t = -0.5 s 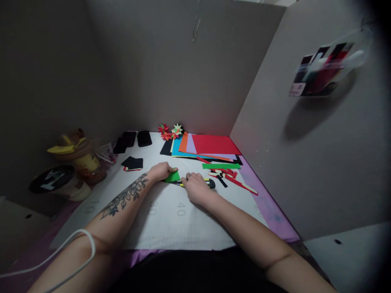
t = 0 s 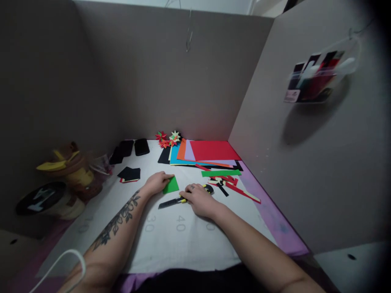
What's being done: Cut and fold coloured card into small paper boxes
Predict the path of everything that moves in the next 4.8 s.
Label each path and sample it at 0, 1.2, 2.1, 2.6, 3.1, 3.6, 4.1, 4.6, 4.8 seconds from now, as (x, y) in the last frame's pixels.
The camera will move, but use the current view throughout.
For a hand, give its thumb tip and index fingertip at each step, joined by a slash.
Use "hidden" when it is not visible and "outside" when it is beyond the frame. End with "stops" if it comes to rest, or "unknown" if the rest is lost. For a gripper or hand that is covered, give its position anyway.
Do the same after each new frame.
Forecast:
green card squares: (171, 185) (168, 166) (169, 167) (169, 167) (168, 166) (166, 167) (168, 179) (169, 183) (170, 183)
yellow and black utility knife: (188, 197) (198, 176) (197, 178) (197, 178) (197, 178) (195, 180) (192, 184) (185, 185) (183, 186)
left hand: (168, 179)/(173, 177) (162, 168)/(161, 169) (165, 170)/(163, 169) (164, 169)/(162, 170) (164, 169)/(162, 170) (164, 170)/(162, 174) (170, 186)/(168, 189) (170, 178)/(174, 175) (171, 178)/(173, 175)
right hand: (189, 200)/(180, 196) (201, 182)/(194, 170) (199, 182)/(193, 170) (199, 182)/(193, 171) (199, 182)/(193, 172) (198, 184)/(192, 175) (193, 185)/(186, 180) (188, 187)/(181, 181) (186, 187)/(180, 182)

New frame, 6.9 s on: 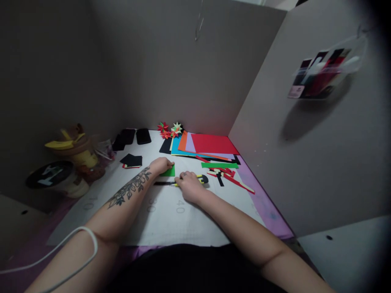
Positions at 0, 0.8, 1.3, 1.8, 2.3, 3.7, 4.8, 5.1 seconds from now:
green card squares: (169, 172) (168, 172) (173, 166) (177, 168) stops
yellow and black utility knife: (182, 181) (222, 166) stops
stack of black and red card squares: (131, 161) (131, 161) (131, 161) (131, 161) (131, 161) (131, 161) (134, 160) (159, 154)
left hand: (171, 166)/(171, 169) (166, 177)/(166, 165) (171, 167)/(172, 165) (169, 170)/(169, 172) (171, 166)/(173, 166) (171, 172)/(169, 175) (134, 158)/(131, 159) (158, 153)/(156, 152)
right hand: (181, 187)/(176, 182) (214, 167)/(211, 160) (180, 171)/(184, 153) (182, 168)/(181, 157) (184, 167)/(181, 165) (182, 168)/(179, 167) (184, 166)/(184, 169) (183, 165)/(186, 169)

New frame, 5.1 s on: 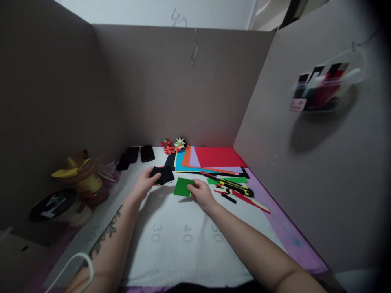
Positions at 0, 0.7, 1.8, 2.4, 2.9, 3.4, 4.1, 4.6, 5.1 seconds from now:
green card squares: (183, 187) (185, 188) (186, 188) (186, 190) (139, 183) (133, 182) stops
stack of black and red card squares: (162, 175) (182, 181) (186, 183) (186, 186) (138, 189) hidden hidden hidden hidden
left hand: (162, 174)/(160, 172) (182, 184)/(181, 181) (184, 192)/(181, 174) (182, 194)/(180, 198) (134, 183)/(136, 183) (152, 183)/(149, 174) (145, 184)/(150, 174) (158, 186)/(158, 177) (160, 187)/(161, 180)
right hand: (188, 185)/(192, 189) (188, 187)/(190, 182) (190, 189)/(189, 182) (191, 190)/(189, 187) (191, 190)/(190, 186) (190, 190)/(188, 188) (194, 166)/(194, 162) (187, 165)/(185, 163) (191, 168)/(190, 166)

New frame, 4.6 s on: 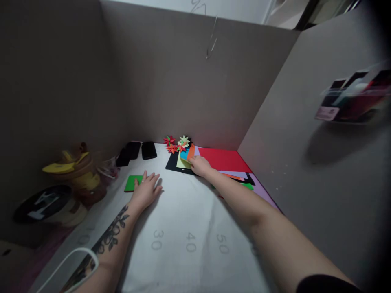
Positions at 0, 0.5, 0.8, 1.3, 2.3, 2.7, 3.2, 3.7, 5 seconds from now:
left hand: (159, 186)/(159, 176) (161, 187)/(163, 180) (176, 180)/(179, 177) (194, 167)/(191, 160) (181, 170)/(175, 159) (181, 166)/(175, 160) (185, 164)/(182, 160) (193, 159)/(193, 161) (195, 165)/(193, 165)
right hand: (191, 166)/(189, 163) (195, 169)/(193, 167) (198, 165)/(195, 164) (201, 162)/(195, 154) (196, 169)/(197, 168) (196, 168)/(196, 168) (196, 165)/(196, 165) (199, 164)/(197, 165) (198, 168)/(196, 165)

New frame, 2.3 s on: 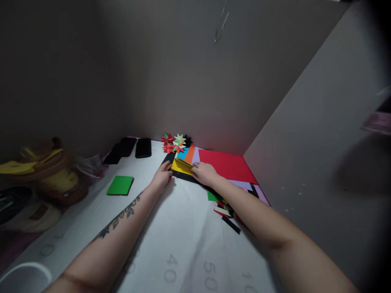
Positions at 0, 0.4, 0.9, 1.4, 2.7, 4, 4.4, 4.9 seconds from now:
left hand: (174, 174)/(170, 160) (174, 170)/(170, 162) (179, 168)/(176, 163) (189, 162)/(190, 165) (191, 169)/(189, 169) (187, 164)/(186, 162) (184, 166)/(181, 161) (168, 169)/(166, 164)

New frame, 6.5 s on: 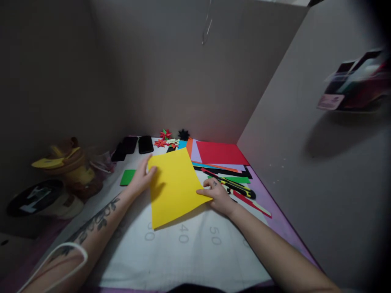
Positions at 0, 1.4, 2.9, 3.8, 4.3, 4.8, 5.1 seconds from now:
left hand: (156, 169)/(155, 160) (153, 208)/(155, 209) (151, 198)/(147, 204) (152, 198)/(149, 199) (153, 199)/(158, 194) (152, 199)/(159, 194) (160, 215)/(172, 206)
right hand: (205, 196)/(196, 193) (203, 199)/(199, 201) (200, 189)/(202, 195) (201, 190)/(202, 191) (174, 197)/(173, 187) (188, 214)/(190, 195) (196, 212)/(196, 196)

